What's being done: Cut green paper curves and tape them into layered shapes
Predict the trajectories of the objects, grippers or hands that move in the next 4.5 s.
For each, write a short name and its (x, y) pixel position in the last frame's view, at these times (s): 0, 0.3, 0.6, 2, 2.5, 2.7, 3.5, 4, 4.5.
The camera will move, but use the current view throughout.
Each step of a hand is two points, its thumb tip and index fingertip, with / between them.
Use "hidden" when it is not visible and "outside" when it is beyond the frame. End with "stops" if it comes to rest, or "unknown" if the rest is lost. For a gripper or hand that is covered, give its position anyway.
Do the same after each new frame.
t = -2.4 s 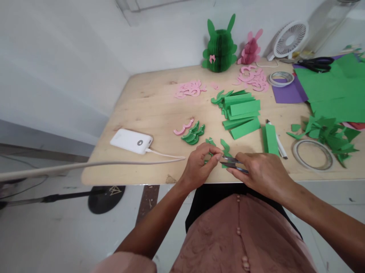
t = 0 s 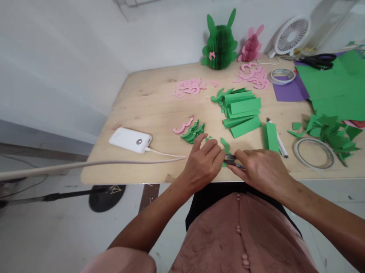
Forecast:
small piece of double-sided tape: hidden hidden (219, 153) hidden hidden (218, 150) (220, 156) (217, 160) (212, 159)
left hand: (222, 155)/(224, 159) (219, 152)/(221, 157) (220, 153)/(221, 153) (222, 153)/(225, 154) (220, 152)/(222, 155) (217, 149)/(219, 153) (222, 154)/(215, 161) (214, 154)/(212, 159) (210, 156)/(209, 158)

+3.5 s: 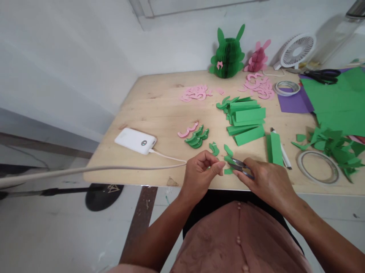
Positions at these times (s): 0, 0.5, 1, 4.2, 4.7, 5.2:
small piece of double-sided tape: (224, 163) (221, 167) (216, 166) hidden hidden hidden
left hand: (227, 162)/(219, 168) (218, 161)/(215, 166) (213, 163)/(213, 164) outside unknown

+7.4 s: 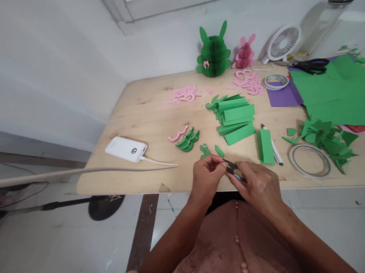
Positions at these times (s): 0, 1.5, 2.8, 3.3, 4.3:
blue-handled thread snips: (235, 171) (239, 172) (240, 173) (241, 171) (243, 169)

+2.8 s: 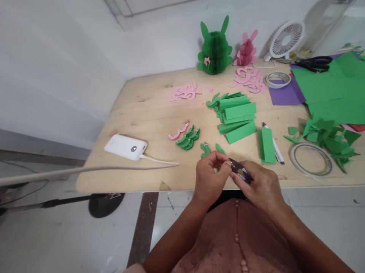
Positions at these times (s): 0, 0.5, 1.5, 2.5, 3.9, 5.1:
blue-handled thread snips: (241, 171) (242, 170) (244, 168) (243, 175) (243, 180) (298, 145)
left hand: (229, 163)/(229, 164) (227, 163)/(230, 162) (229, 162)/(233, 163) (235, 163)/(222, 145) (238, 158)/(226, 141) (232, 172)/(232, 167)
right hand: (232, 172)/(236, 172) (233, 170)/(240, 177) (233, 167)/(241, 176) (233, 173)/(239, 180) (234, 178)/(236, 183) (282, 147)/(294, 141)

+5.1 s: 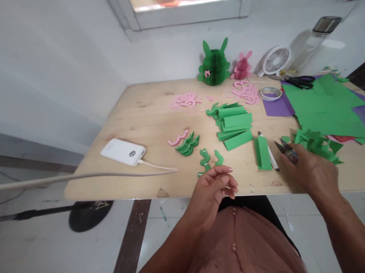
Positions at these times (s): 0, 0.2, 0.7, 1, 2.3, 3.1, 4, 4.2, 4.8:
small piece of double-sided tape: (231, 169) (230, 170) (225, 175) stops
left hand: (232, 177)/(231, 172) (230, 177)/(230, 173) (222, 178)/(227, 176) (220, 179)/(227, 175) (224, 179)/(229, 176) (223, 176)/(224, 176) (197, 178)/(197, 191) (200, 178)/(199, 182) (203, 178)/(202, 172)
right hand: (276, 154)/(286, 149) (283, 152)/(290, 146) (238, 179)/(234, 181) (231, 178)/(227, 181) stops

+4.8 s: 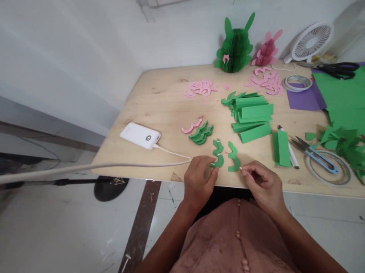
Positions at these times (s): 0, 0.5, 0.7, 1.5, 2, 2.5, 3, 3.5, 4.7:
small piece of double-sided tape: (241, 168) (240, 168) (241, 169) (240, 169) (243, 163) (243, 145) (241, 145) (233, 144) (222, 153)
layered green wavy paper piece: (218, 153) (218, 153) (218, 153) (219, 148) (219, 146) (218, 145) (217, 150) (217, 151) (220, 152)
left hand: (216, 168)/(216, 162) (221, 167)/(221, 160) (219, 166)/(221, 160) (221, 153)/(219, 150) (217, 153)/(217, 151) (218, 150)/(216, 148) (215, 147)/(217, 150) (211, 148)/(214, 151) (219, 157)/(222, 161)
right hand: (243, 171)/(240, 175) (243, 171)/(241, 176) (243, 172)/(241, 176) (243, 173)/(240, 176) (243, 165)/(242, 168) (243, 147)/(243, 148) (241, 147)/(241, 148) (234, 145)/(233, 149) (228, 160)/(223, 160)

